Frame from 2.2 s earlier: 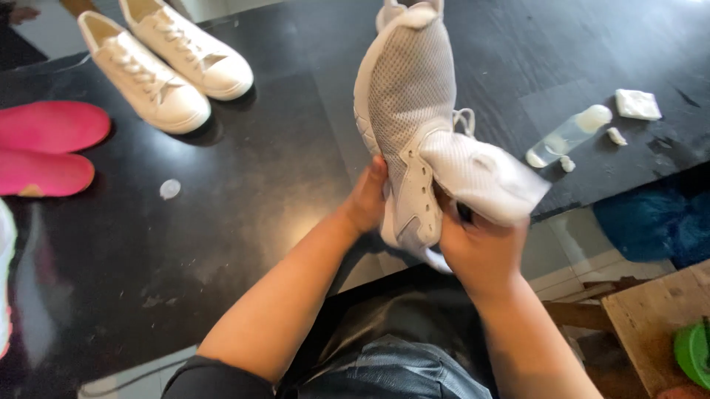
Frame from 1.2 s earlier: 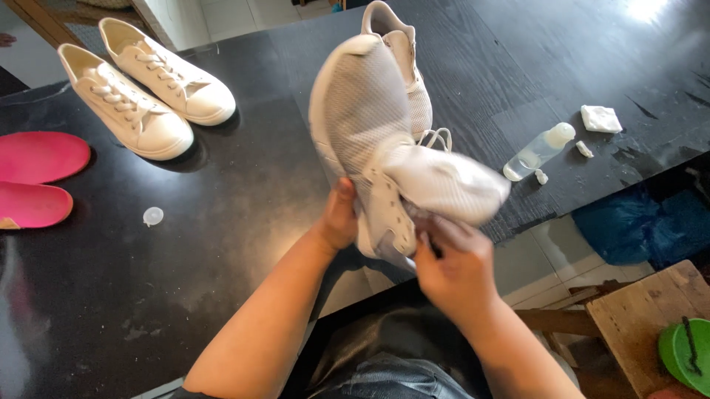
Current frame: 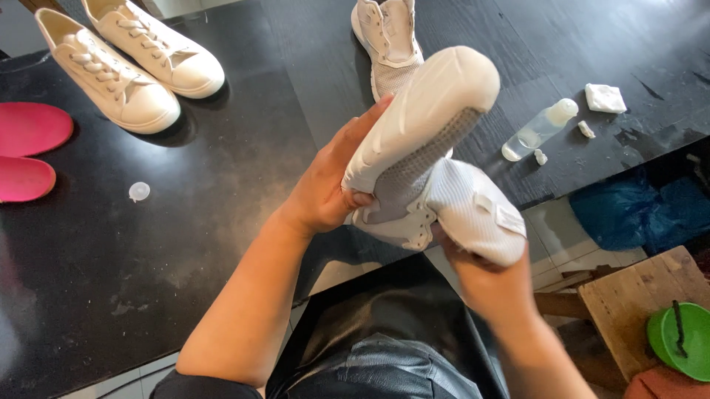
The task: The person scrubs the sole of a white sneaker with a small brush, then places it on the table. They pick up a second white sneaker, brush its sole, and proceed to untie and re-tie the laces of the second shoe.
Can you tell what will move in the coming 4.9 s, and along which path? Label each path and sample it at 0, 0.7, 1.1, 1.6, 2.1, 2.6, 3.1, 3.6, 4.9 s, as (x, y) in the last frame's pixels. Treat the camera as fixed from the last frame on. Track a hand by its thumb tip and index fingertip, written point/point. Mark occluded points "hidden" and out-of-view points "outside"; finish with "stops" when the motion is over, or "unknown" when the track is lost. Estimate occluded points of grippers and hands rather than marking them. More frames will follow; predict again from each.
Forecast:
white mesh sneaker: (416, 155) (445, 196) (453, 201) (445, 212) (393, 184) (371, 185) (373, 182) (381, 182) (367, 176)
small black brush: (488, 256) (517, 295) (515, 313) (501, 313) (411, 301) (471, 146) (446, 157) stops
white shoelace: (435, 122) (435, 122) (435, 122) (435, 122) (435, 122) (435, 122) (435, 122) (437, 156) (356, 208)
left hand: (368, 199)/(383, 105) (438, 251)/(478, 158) (236, 135)/(293, 78) (283, 166)/(354, 137) (323, 108)/(330, 101) (366, 147)/(337, 111) (337, 138)/(354, 102) (399, 215)/(379, 122) (360, 168)/(354, 143)
right hand: (437, 230)/(447, 194) (547, 222)/(508, 175) (593, 245)/(524, 180) (578, 249)/(513, 189) (414, 306)/(384, 255) (476, 174)/(478, 152) (420, 175)/(439, 145) (442, 178)/(439, 172) (373, 165)/(395, 143)

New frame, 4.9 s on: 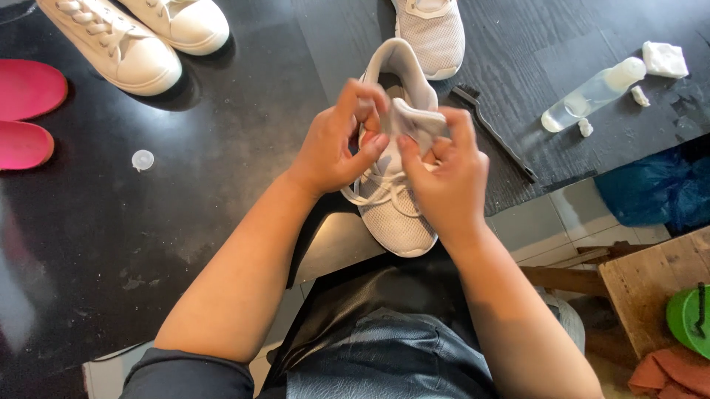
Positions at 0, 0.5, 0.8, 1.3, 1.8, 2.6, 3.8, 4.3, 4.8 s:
white shoelace: (383, 188) (400, 207) (401, 210) (483, 207) (435, 176) (460, 189) (449, 216) (443, 220) (421, 195)
left hand: (388, 143)/(382, 113) (407, 118)/(384, 122) (423, 112)/(399, 95) (401, 179)/(402, 184) (422, 110)/(387, 113) (353, 119)/(353, 144) (436, 190)/(429, 196) (328, 100)/(313, 110) (360, 164)/(367, 142)
right hand: (402, 139)/(429, 113) (415, 192)/(426, 167) (415, 194)/(413, 165) (532, 162)/(521, 151) (452, 130)/(445, 86) (573, 140)/(541, 146) (413, 206)/(430, 145) (449, 210)/(428, 187) (455, 178)/(468, 181)

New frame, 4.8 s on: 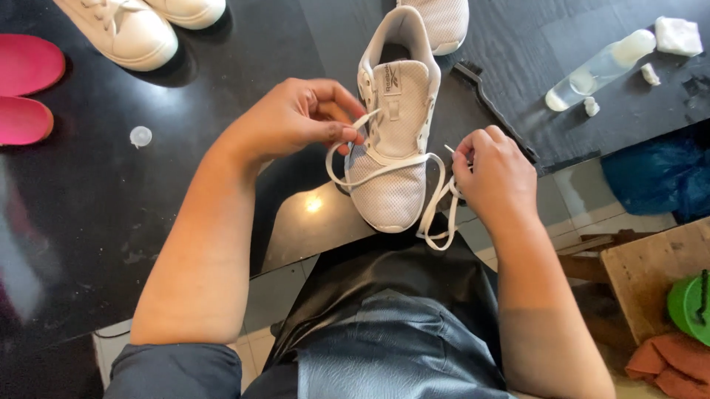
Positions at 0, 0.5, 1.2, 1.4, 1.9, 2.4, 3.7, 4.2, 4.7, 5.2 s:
white shoelace: (416, 172) (410, 172) (388, 196) (388, 197) (386, 198) (388, 205) (394, 212) (397, 212) (413, 210) (417, 210)
left hand: (355, 140)/(362, 118) (364, 134)/(359, 152) (365, 157)/(335, 163) (363, 156)/(333, 163) (365, 148)/(358, 104) (370, 157)/(371, 116) (413, 148)/(413, 147) (414, 146)/(410, 146) (411, 139)/(410, 136) (381, 105)/(381, 112)
right hand: (453, 158)/(466, 161) (450, 138)/(425, 136) (389, 151)/(378, 146) (387, 150)/(375, 146) (387, 143)/(372, 135) (383, 136)/(381, 132) (427, 159)/(424, 149) (424, 162)/(428, 159) (413, 156)/(416, 115) (410, 128)/(413, 128)

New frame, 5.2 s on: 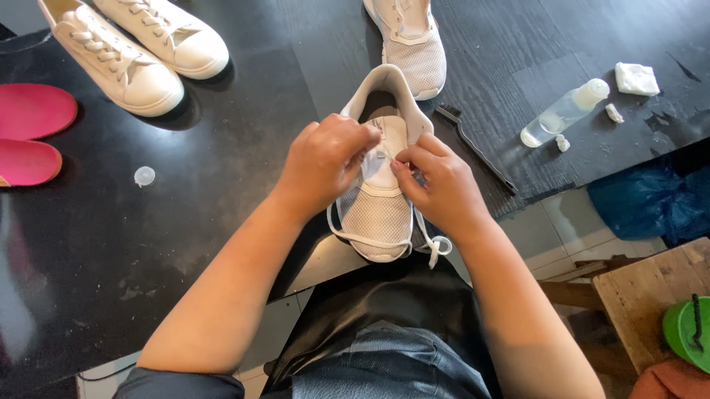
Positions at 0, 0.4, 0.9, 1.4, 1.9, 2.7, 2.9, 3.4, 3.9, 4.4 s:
white mesh sneaker: (380, 166) (380, 166) (380, 166) (380, 166) (380, 166) (380, 166) (380, 166) (382, 122) (370, 131) (367, 125)
white shoelace: (405, 242) (406, 240) (406, 250) (407, 251) (405, 251) (405, 253) (405, 253) (415, 211) (388, 221) (383, 216)
left hand: (368, 145)/(368, 151) (374, 167)/(360, 167) (383, 150)/(376, 148) (386, 149)/(377, 151) (387, 146)/(381, 148) (388, 148)/(382, 146) (367, 126)/(347, 126) (355, 173)/(392, 155) (324, 171)/(365, 160) (331, 166)/(368, 141)
right hand: (396, 165)/(398, 166) (397, 159)/(399, 162) (392, 144)/(394, 143) (387, 151)/(387, 151) (385, 153)/(384, 153) (380, 165)/(378, 154) (383, 151)/(385, 151) (441, 154)/(438, 159) (437, 182)/(445, 187) (424, 199)/(404, 203)

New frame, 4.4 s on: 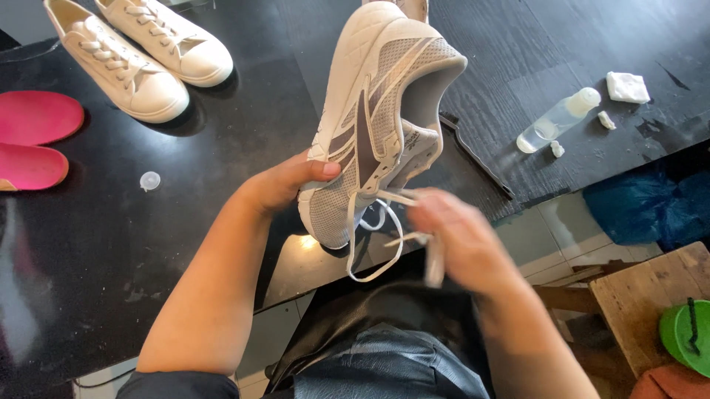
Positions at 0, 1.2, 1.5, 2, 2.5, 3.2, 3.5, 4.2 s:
white mesh sneaker: (372, 131) (368, 178) (368, 178) (368, 178) (368, 178) (376, 172) (382, 179) (384, 181)
white shoelace: (386, 219) (409, 198) (398, 190) (393, 180) (393, 181) stops
left hand: (337, 170)/(371, 147) (343, 191)/(342, 175) (345, 213)/(348, 202) (363, 193)/(355, 191) (356, 216)/(364, 208) (371, 194)/(370, 186) (355, 208)/(369, 196) (375, 194)/(374, 196)
right hand: (426, 202)/(406, 206) (405, 210)/(420, 183) (389, 205)/(404, 186) (403, 178)/(407, 190) (404, 148)/(415, 157) (392, 150)/(408, 159) (402, 155)/(424, 176) (394, 151)/(413, 170)

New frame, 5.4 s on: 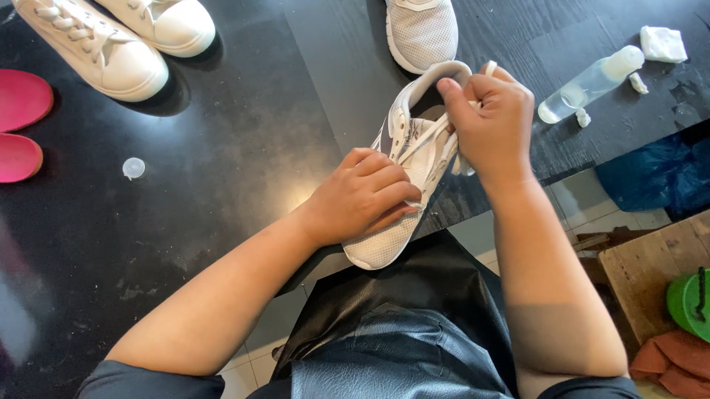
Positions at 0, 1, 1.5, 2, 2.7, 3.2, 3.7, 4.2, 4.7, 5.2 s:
white shoelace: (427, 142) (405, 172) (399, 179) (404, 175) (397, 173) (398, 178) (401, 174) (422, 151) (414, 161) (411, 164)
left hand: (416, 207)/(411, 198) (380, 210)/(382, 202) (357, 221)/(358, 215) (405, 198)/(396, 194) (358, 164)/(360, 166) (359, 222)/(364, 212) (376, 199)/(364, 208) (388, 200)/(379, 197) (386, 193)/(382, 144) (382, 183)/(381, 178)
right hand: (445, 80)/(467, 126) (408, 126)/(435, 151) (414, 122)/(436, 153) (415, 120)/(438, 152) (415, 119)/(438, 151) (413, 119)/(436, 152) (414, 119)/(437, 150) (437, 90)/(467, 130) (396, 107)/(420, 149) (403, 101)/(424, 140)

